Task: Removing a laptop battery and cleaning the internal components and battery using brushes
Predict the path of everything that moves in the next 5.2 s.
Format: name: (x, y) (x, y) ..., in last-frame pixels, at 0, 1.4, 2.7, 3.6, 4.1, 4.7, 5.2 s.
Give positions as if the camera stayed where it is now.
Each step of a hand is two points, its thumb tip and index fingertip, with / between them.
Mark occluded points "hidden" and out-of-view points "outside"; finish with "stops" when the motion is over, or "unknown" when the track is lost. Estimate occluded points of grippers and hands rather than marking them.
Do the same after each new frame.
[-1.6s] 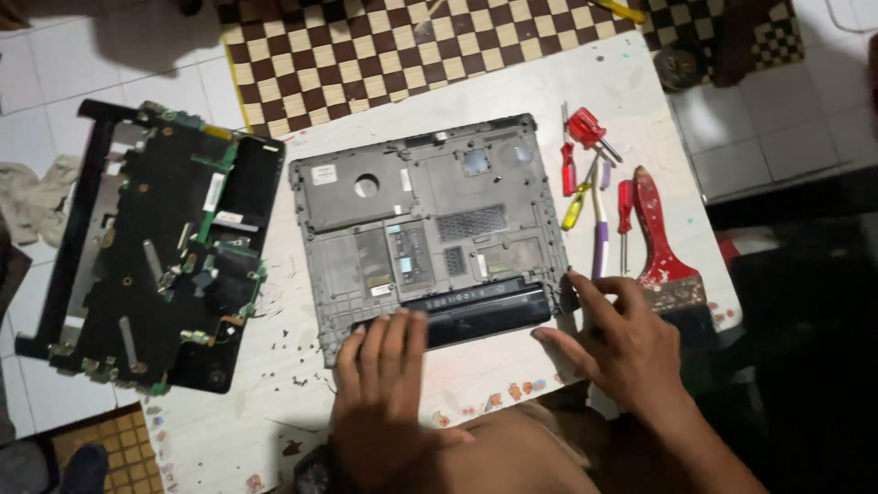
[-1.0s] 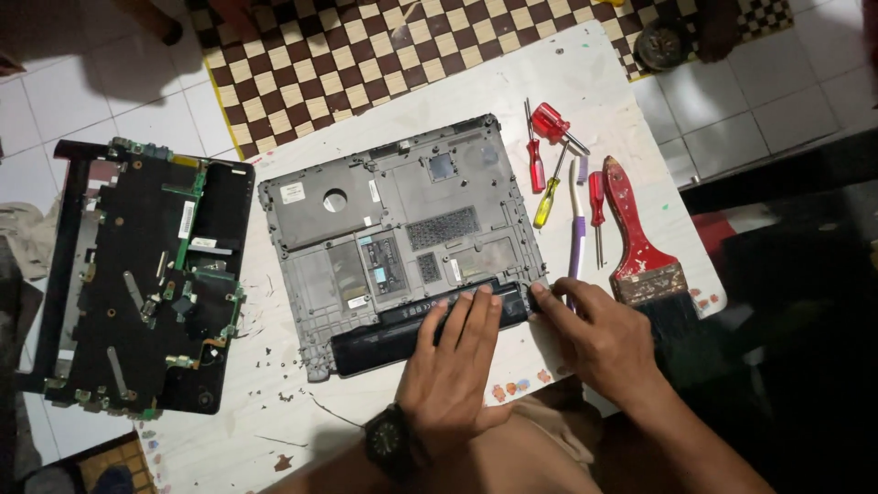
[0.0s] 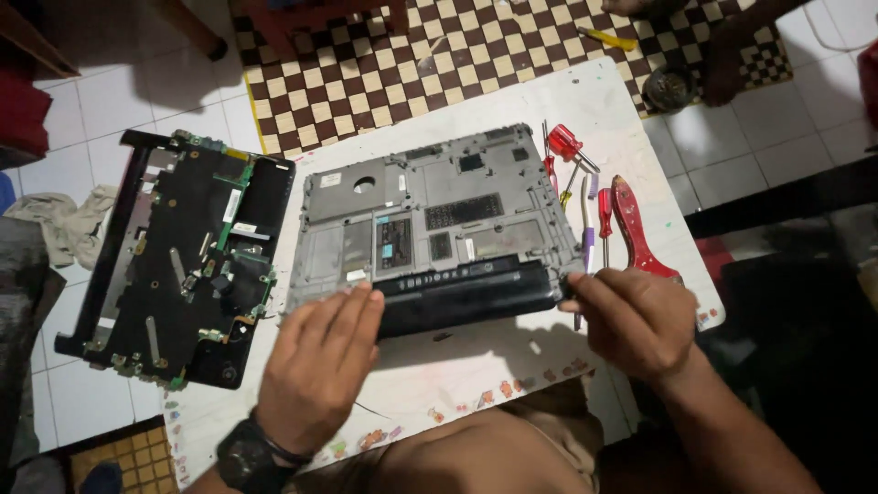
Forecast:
gray and black laptop bottom case: (428, 222) (448, 379) (474, 406) (458, 414) stops
long black laptop battery: (450, 301) (410, 261) (415, 307) (411, 315) stops
screwdriver with thick red and black handle: hidden (671, 228) (646, 253) (622, 256) (614, 258) (630, 261) (615, 258)
left hand: (377, 332)/(378, 296) (326, 271)/(354, 264) (287, 222)/(377, 341) (317, 240)/(380, 350) (323, 246)/(378, 351) (361, 293)/(297, 323) (367, 304)/(308, 324)
right hand: (566, 300)/(575, 275) (583, 233)/(583, 198) (577, 265)/(573, 240) (562, 281)/(568, 269) (556, 286)/(568, 278) (576, 281)/(569, 278) (542, 286)/(562, 272)

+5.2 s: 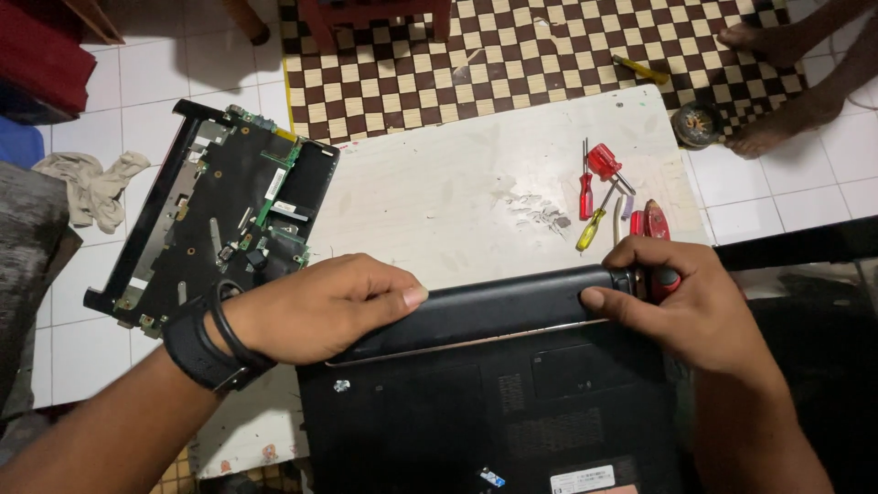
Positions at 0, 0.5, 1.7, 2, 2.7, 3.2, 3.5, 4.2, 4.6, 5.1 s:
gray and black laptop bottom case: (490, 421) (489, 422) (472, 427) (474, 427) (476, 422) (484, 420) (487, 405) (547, 216) (478, 203) (461, 223)
long black laptop battery: (469, 314) (469, 315) (449, 312) (449, 307) (457, 298) (462, 305) (465, 287) (555, 270) (498, 270) (487, 300)
screwdriver with thick red and black handle: (665, 281) (665, 280) (650, 284) (653, 286) (659, 284) (666, 283) (686, 259) hidden hidden hidden
left hand: (423, 296)/(364, 309) (425, 297)/(366, 310) (441, 333)/(393, 337) (438, 328)/(398, 334) (428, 346)/(412, 333) (424, 364)/(427, 336) (427, 351)/(430, 322) (411, 250)/(416, 284) (450, 258)/(454, 255) (451, 293)/(455, 289)
right hand: (588, 300)/(608, 289) (600, 300)/(614, 302) (577, 293)/(596, 307) (598, 310)/(596, 301) (598, 305)/(603, 300) (604, 305)/(606, 297) (621, 286)/(621, 279) (695, 256)/(719, 227) (630, 246)/(635, 254) (599, 284)/(597, 282)

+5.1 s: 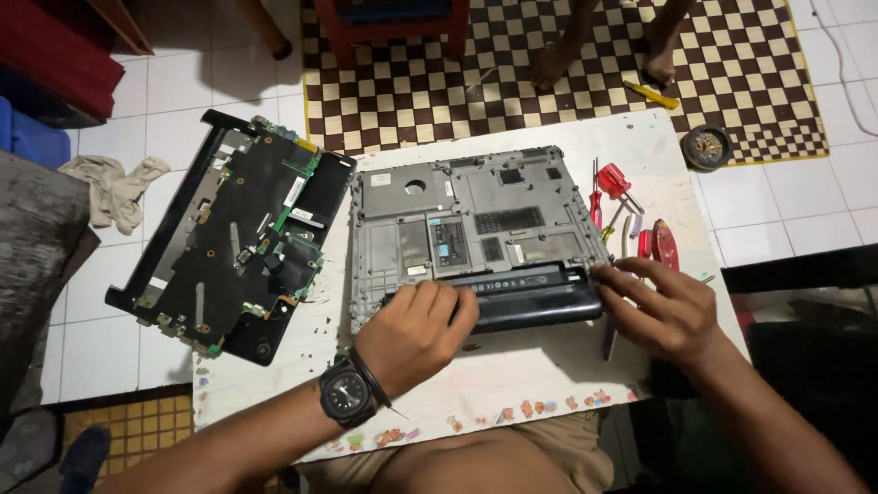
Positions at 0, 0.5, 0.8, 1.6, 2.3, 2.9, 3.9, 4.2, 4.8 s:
long black laptop battery: (494, 306) (484, 326) (486, 337) (485, 363) (458, 351) (458, 338) (451, 328) (454, 325) (452, 317)
screwdriver with thick red and black handle: hidden hidden hidden hidden hidden hidden (610, 278) (559, 237) (528, 223)
left hand: (459, 298)/(463, 294) (446, 324)/(457, 303) (443, 328)/(455, 314) (443, 347)/(453, 333) (397, 347)/(419, 323) (422, 364)/(416, 314) (407, 333)/(461, 354) (411, 327)/(466, 349) (417, 313)/(469, 345)
right hand: (603, 294)/(601, 292) (591, 305)/(586, 301) (602, 298)/(581, 292) (593, 317)/(596, 314) (601, 336)/(595, 324) (595, 337)/(586, 316) (643, 306)/(643, 283) (558, 275)/(566, 243) (526, 276)/(526, 243)

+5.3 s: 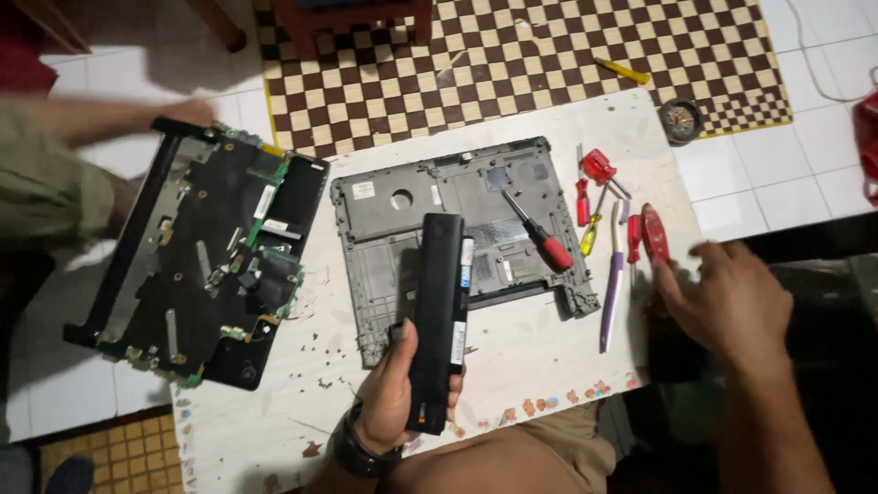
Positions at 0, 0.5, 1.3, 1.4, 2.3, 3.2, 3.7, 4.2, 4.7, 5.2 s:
long black laptop battery: (438, 322) (446, 325) (445, 322) (451, 326) (462, 309) (454, 310) (438, 313) (434, 312) (446, 304) (483, 335)
wide red paintbrush: (664, 281) (702, 339) (512, 398) (514, 336) (537, 339) (564, 284) (576, 359) (578, 323) (496, 409) (534, 394)
left hand: (406, 323)/(463, 361) (417, 328)/(460, 353) (426, 350)/(430, 334) (425, 330)/(456, 344) (399, 327)/(439, 311) (464, 367)/(436, 320) (384, 356)/(390, 300) (368, 333)/(389, 301) (386, 328)/(405, 289) (408, 332)/(435, 304)
right hand: (653, 267)/(691, 261) (737, 312)/(758, 298) (563, 380)/(561, 373) (570, 326)/(569, 338) (643, 329)/(587, 345) (663, 272)/(624, 266) (631, 333)/(648, 329) (600, 306)/(598, 284) (564, 439)/(545, 403) (643, 293)/(628, 279)

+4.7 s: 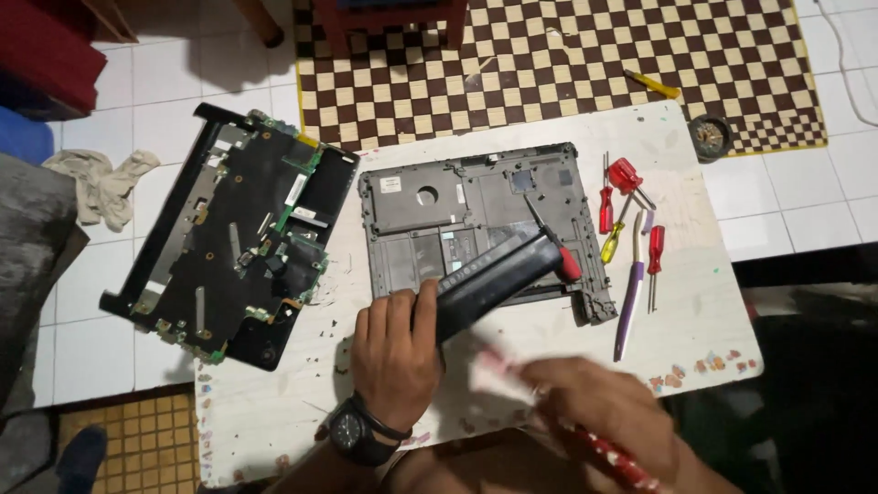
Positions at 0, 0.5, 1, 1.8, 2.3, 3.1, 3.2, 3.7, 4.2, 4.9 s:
long black laptop battery: (469, 299) (505, 331) (484, 345) (459, 305) (478, 337) (473, 346) (467, 342) (454, 351) (440, 318) (417, 307)
wide red paintbrush: (528, 391) (581, 370) (635, 349) (686, 347) (618, 340) (632, 298) (592, 361) (641, 284) (609, 370) (606, 389)
left hand: (410, 318)/(430, 281) (431, 323)/(460, 297) (403, 313)/(443, 272) (449, 310)/(469, 289) (467, 330)/(478, 332) (460, 380)/(503, 357) (452, 375)/(468, 404) (434, 352)/(515, 321) (425, 341)/(475, 298) (389, 279)/(465, 283)
right hand: (581, 438)/(562, 403) (668, 301)/(654, 287) (578, 383)/(564, 376) (782, 353)/(763, 308) (760, 323)/(658, 350) (697, 284)/(672, 287) (716, 342)/(656, 344) (690, 275)/(653, 282) (668, 354)/(664, 358) (720, 422)/(664, 378)

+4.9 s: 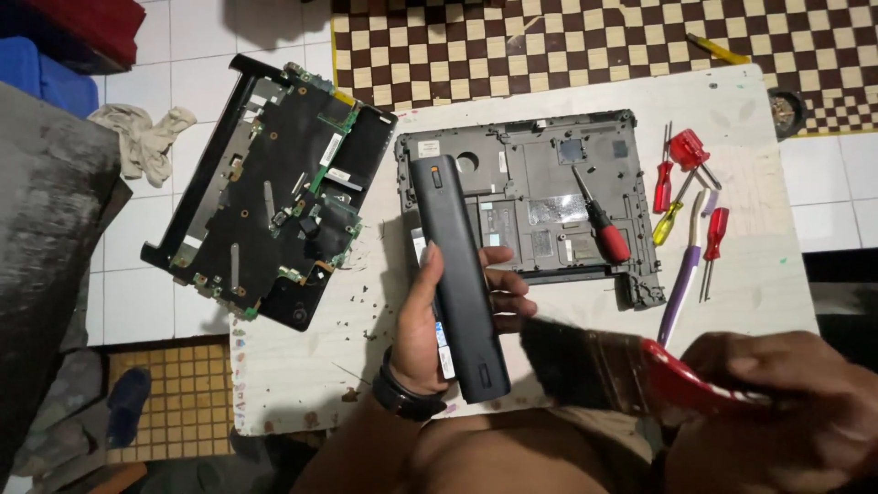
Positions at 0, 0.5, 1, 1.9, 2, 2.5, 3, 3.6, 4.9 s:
long black laptop battery: (460, 279) (485, 304) (496, 322) (486, 333) (487, 330) (487, 323) (501, 293) (487, 299) (479, 322)
wide red paintbrush: (665, 380) (617, 432) (656, 311) (628, 318) (654, 269) (650, 302) (615, 305) (616, 359) (646, 299)
left hand: (431, 248)/(511, 256) (457, 268)/(537, 276) (478, 288)/(497, 307) (489, 333)/(533, 288) (492, 323)/(537, 305) (483, 292)/(517, 288) (483, 261)/(517, 269) (466, 265)/(502, 262) (473, 276)/(520, 293)
right hand: (808, 429)/(733, 374) (726, 442)/(706, 421) (788, 352)/(692, 306) (743, 289)/(694, 275) (785, 265)/(715, 264) (788, 297)/(744, 275) (797, 332)/(715, 324) (763, 325)/(726, 327) (785, 270)/(743, 289)

